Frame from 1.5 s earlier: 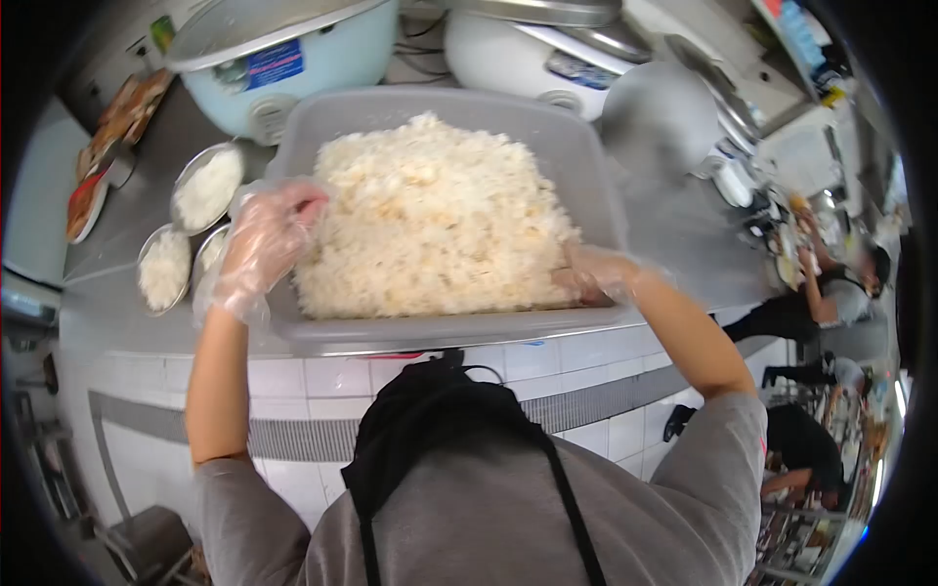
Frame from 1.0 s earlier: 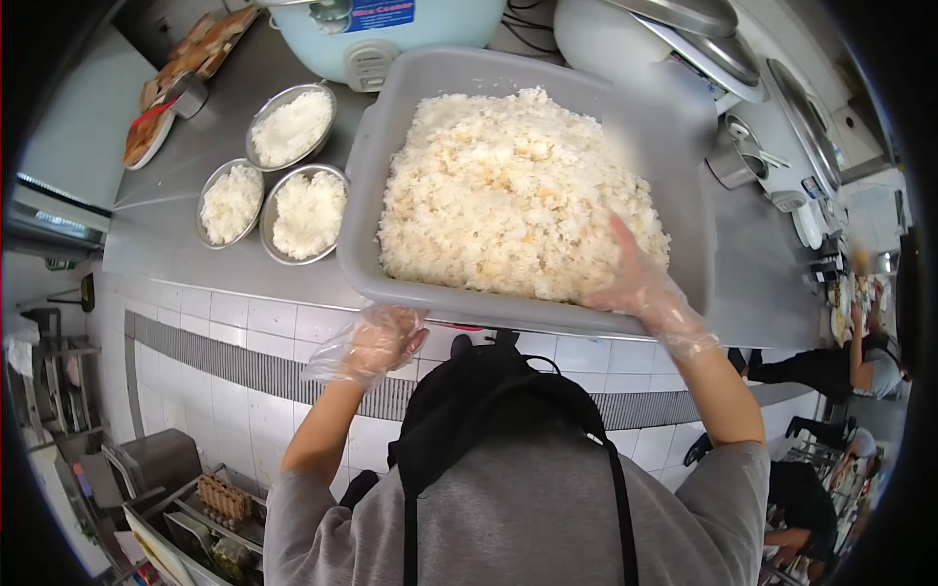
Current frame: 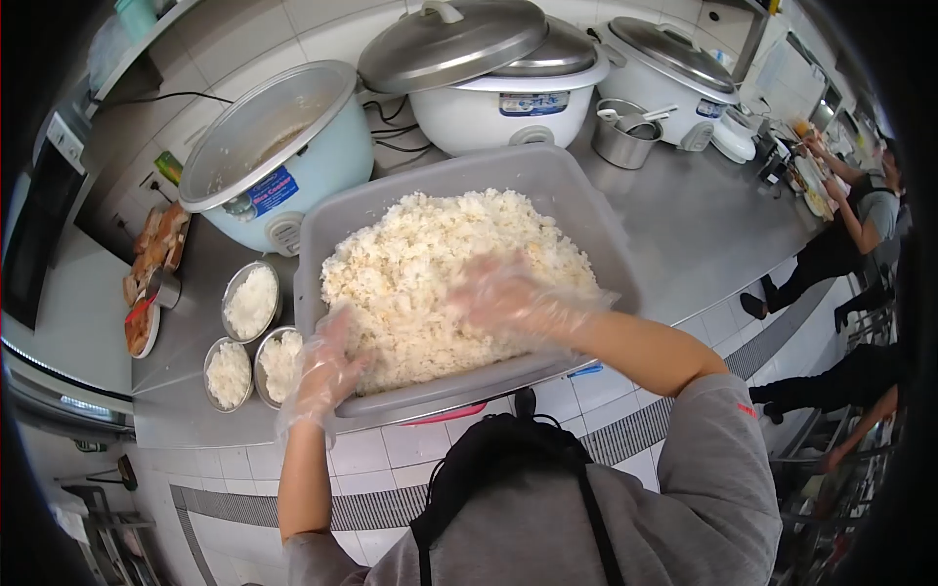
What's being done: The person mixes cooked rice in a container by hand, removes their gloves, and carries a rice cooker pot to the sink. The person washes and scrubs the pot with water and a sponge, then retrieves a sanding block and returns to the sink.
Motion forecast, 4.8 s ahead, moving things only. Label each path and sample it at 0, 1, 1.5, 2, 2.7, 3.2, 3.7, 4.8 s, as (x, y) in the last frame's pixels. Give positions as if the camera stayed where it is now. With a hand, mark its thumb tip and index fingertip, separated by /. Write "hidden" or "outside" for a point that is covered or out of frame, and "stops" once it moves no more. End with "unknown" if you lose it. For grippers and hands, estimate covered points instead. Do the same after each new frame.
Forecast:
left hand: (368, 353)/(348, 308) (416, 226)/(403, 208) (383, 253)/(375, 236) (370, 228)/(362, 231) (383, 261)/(385, 240) (365, 261)/(356, 233) (373, 259)/(360, 234) (369, 225)/(369, 216)
right hand: (478, 315)/(459, 301) (445, 230)/(448, 210) (448, 287)/(447, 287) (519, 219)/(523, 231) (502, 164)/(486, 179) (499, 289)/(475, 254) (501, 185)/(502, 195) (447, 183)/(415, 187)

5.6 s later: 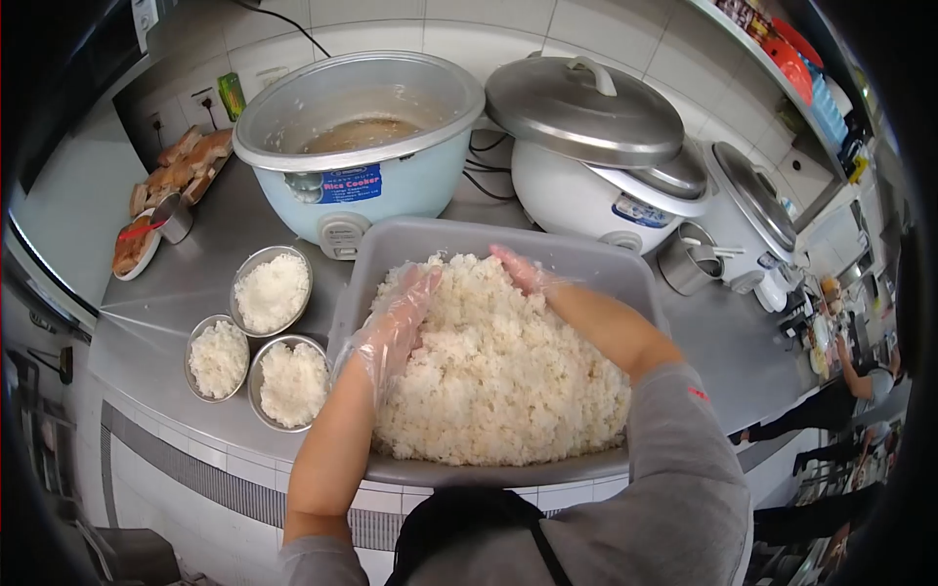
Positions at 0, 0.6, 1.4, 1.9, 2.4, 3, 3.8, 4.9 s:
heap of cooked rice: (491, 366) (501, 386) (517, 393) (516, 387) (524, 392) (516, 380) (533, 409) (521, 394)
left hand: (439, 277)/(415, 272) (479, 334)/(466, 294) (450, 408)/(424, 337) (516, 369)/(504, 306) (513, 275)/(484, 251) (462, 465)/(450, 394) (533, 293)/(491, 287) (434, 383)/(420, 368)
right hand: (490, 247)/(487, 262) (495, 379)/(471, 347) (592, 412)/(591, 373) (540, 379)/(536, 302) (556, 277)/(540, 262) (579, 451)/(596, 395) (553, 299)/(568, 278) (586, 323)/(560, 300)

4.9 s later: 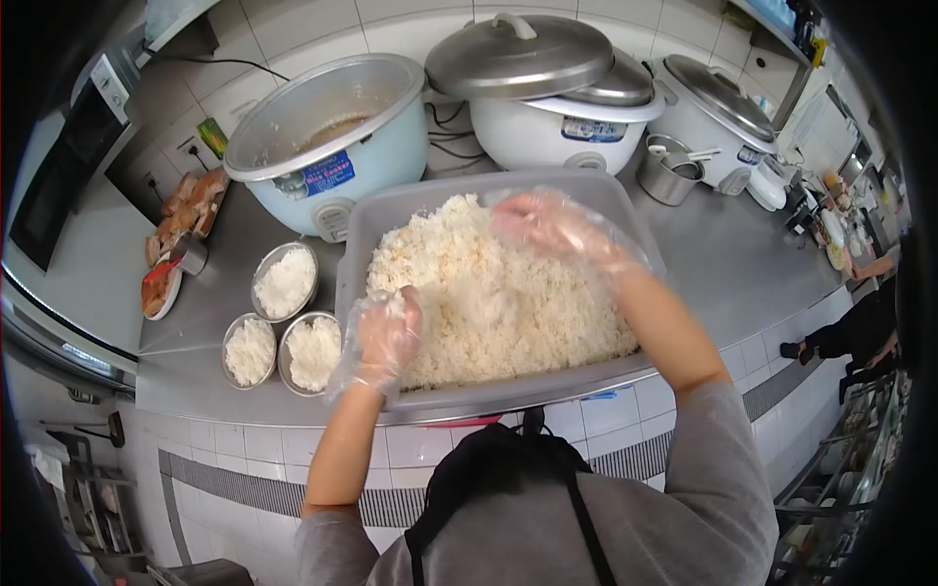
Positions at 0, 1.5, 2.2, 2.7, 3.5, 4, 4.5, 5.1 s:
left hand: (418, 307)/(407, 300) (475, 228)/(480, 197) (447, 250)/(451, 227) (373, 264)/(370, 258) (371, 264)/(370, 268) (434, 153)/(434, 156) (480, 177)/(491, 176) (490, 221)/(494, 206)
right hand: (517, 214)/(501, 208) (512, 208)/(506, 207) (507, 208)/(517, 210) (418, 320)/(398, 284) (552, 251)/(543, 236) (478, 259)/(478, 225) (512, 192)/(509, 182) (478, 217)/(471, 204)

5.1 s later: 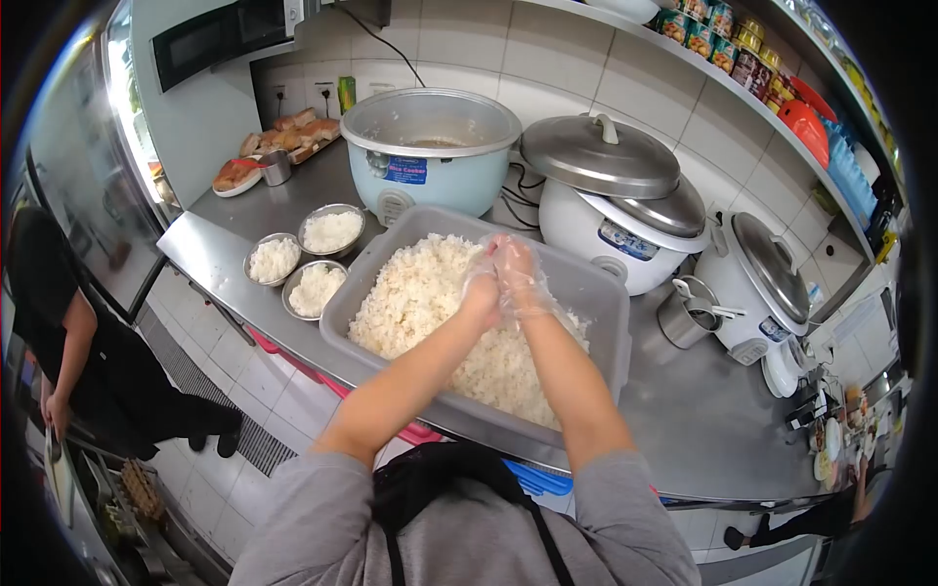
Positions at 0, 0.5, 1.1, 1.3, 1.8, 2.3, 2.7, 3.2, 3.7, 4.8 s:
gray plastic tub: (476, 327) (476, 327) (476, 327) (476, 327) (476, 327) (476, 327) (476, 327) (476, 327) (507, 329) (550, 358)
heap of cooked rice: (462, 334) (462, 334) (462, 334) (462, 334) (462, 334) (462, 334) (462, 334) (462, 334) (501, 327) (538, 363)
crumpled clear plastic gloves: hidden hidden hidden hidden hidden (520, 239) (586, 296) (641, 406) (614, 396) hidden
left hand: (492, 259)/(504, 251) (470, 259)/(473, 241) (443, 223)/(452, 242) (407, 212)/(409, 233) (452, 201)/(452, 221) (504, 197)/(508, 193) (571, 264)/(583, 263) (646, 411)/(653, 394) (634, 429)/(636, 417) (446, 290)/(435, 282)
right hand: (488, 254)/(489, 242) (463, 237)/(455, 241) (437, 286)/(438, 251) (463, 299)/(467, 246) (480, 273)/(468, 245) (527, 272)/(554, 242) (595, 319)/(609, 299) (642, 413)/(649, 406) (607, 412)/(613, 410) (698, 359)/(704, 356)

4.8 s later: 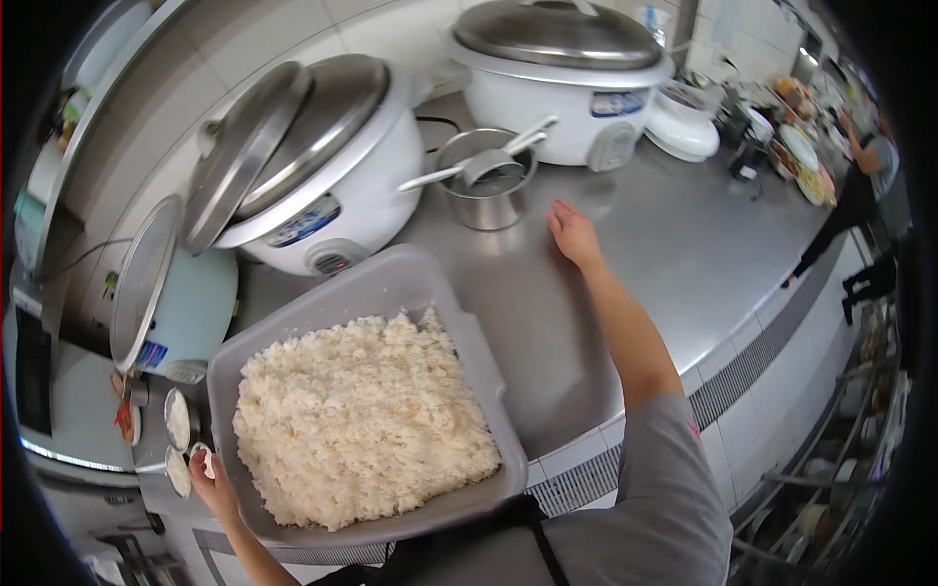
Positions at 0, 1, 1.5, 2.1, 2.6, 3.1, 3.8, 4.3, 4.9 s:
left hand: (213, 458)/(207, 454) (224, 471)/(230, 470) (208, 508)/(209, 504) (195, 501)/(195, 498) (194, 502)/(194, 500) (194, 501)/(193, 499) (149, 467)/(149, 465) (173, 385)/(175, 375) (151, 390)/(151, 384)
right hand: (547, 222)/(556, 207) (186, 411)/(184, 409) (208, 411)/(208, 411) (212, 415)/(211, 413) (210, 421)/(210, 419) (184, 449)/(183, 445) (256, 332)/(260, 327) (235, 352)/(239, 347) (195, 401)/(199, 400)

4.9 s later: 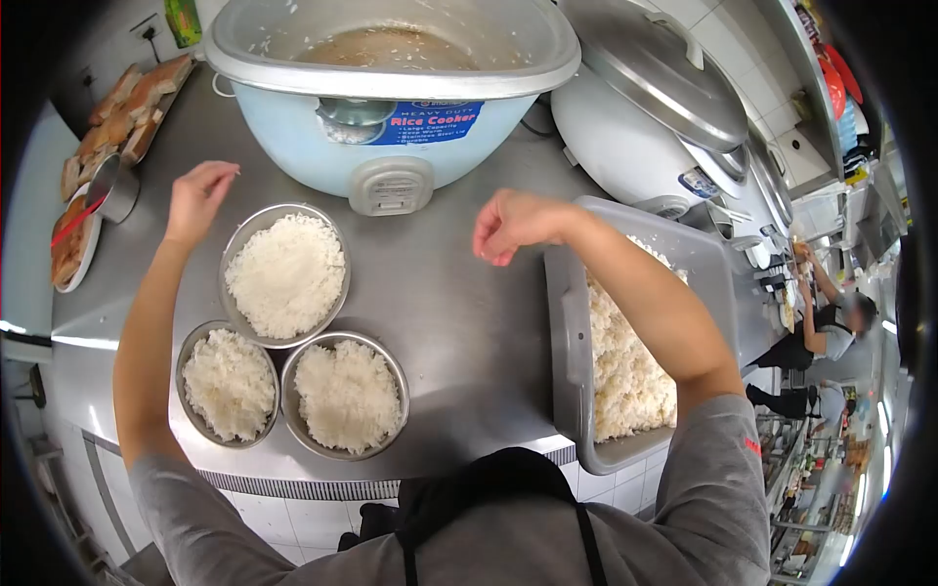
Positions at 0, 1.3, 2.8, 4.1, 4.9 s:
small steel bowl of rice: (346, 396) (346, 396) (384, 383) (385, 358) (385, 358)
metal rice cooker inner pot: (393, 37) (393, 37) (393, 37) hidden (101, 555)
left hand: (225, 184)/(237, 171) (362, 523)/(357, 527) (356, 431)/(355, 429) outside/(332, 585) unknown
right hand: (489, 255)/(481, 255) (442, 273)/(440, 266) (389, 396)/(379, 396) unknown

